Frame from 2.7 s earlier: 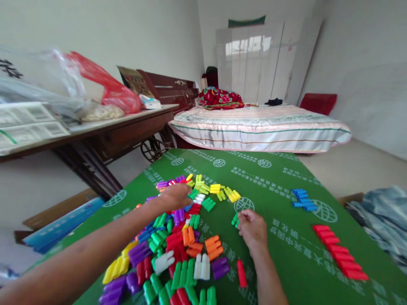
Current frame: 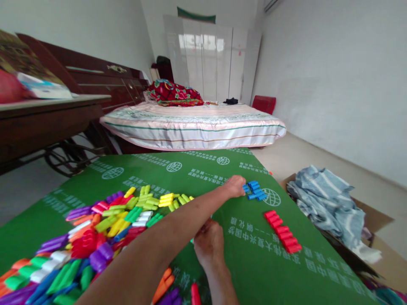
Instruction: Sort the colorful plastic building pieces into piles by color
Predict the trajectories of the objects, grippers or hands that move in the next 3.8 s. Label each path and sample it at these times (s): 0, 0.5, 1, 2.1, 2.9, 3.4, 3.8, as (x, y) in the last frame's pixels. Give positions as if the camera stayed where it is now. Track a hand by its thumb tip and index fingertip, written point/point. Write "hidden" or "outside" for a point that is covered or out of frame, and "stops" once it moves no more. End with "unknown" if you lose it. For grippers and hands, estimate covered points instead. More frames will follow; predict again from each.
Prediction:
blue plastic building piece: hidden hidden hidden outside (72, 284) (225, 201) (238, 182)
left hand: (243, 195)/(243, 190) (244, 196)/(243, 191) (206, 197)/(206, 195) outside (74, 296)/(89, 275) (227, 208)/(222, 205) (237, 185)/(237, 180)
right hand: (197, 227)/(191, 232) (196, 229)/(191, 236) (196, 229)/(192, 234) (196, 236)/(198, 233) (196, 233)/(194, 236) unknown

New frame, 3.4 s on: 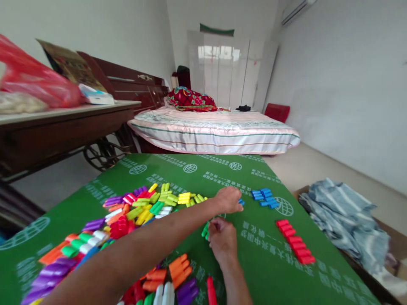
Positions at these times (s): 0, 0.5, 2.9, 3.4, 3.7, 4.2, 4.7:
blue plastic building piece: (241, 202) (252, 187) (257, 193) stops
blue plastic building piece: hidden hidden (79, 267) (176, 239) (189, 236) (194, 233) (192, 230)
left hand: (242, 210)/(236, 206) (250, 190)/(250, 185) (75, 272)/(79, 271) (172, 239)/(183, 228) (184, 234)/(194, 229) (187, 235)/(198, 228) (186, 230)/(193, 225)

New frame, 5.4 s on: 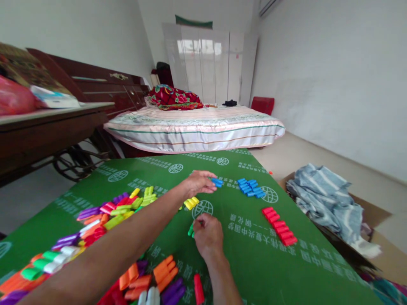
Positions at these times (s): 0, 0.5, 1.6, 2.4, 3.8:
blue plastic building piece: (217, 182) (245, 177) (247, 183) stops
blue plastic building piece: hidden hidden hidden (51, 297) (139, 282)
blue plastic building piece: hidden hidden outside outside (160, 250)
left hand: (217, 186)/(216, 178) (247, 182)/(243, 177) (115, 241)/(111, 245) outside (147, 274)/(163, 260)
right hand: (197, 222)/(193, 225) (197, 220)/(193, 225) (199, 227)/(197, 231) (198, 230)/(198, 232) (166, 243)/(170, 234)

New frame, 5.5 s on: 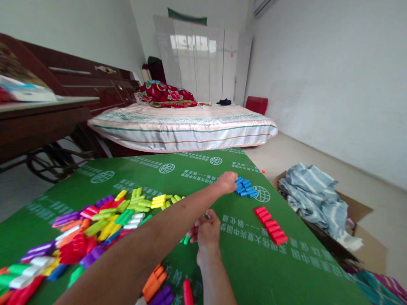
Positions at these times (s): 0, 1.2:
left hand: (234, 188)/(238, 184) (207, 214)/(211, 213)

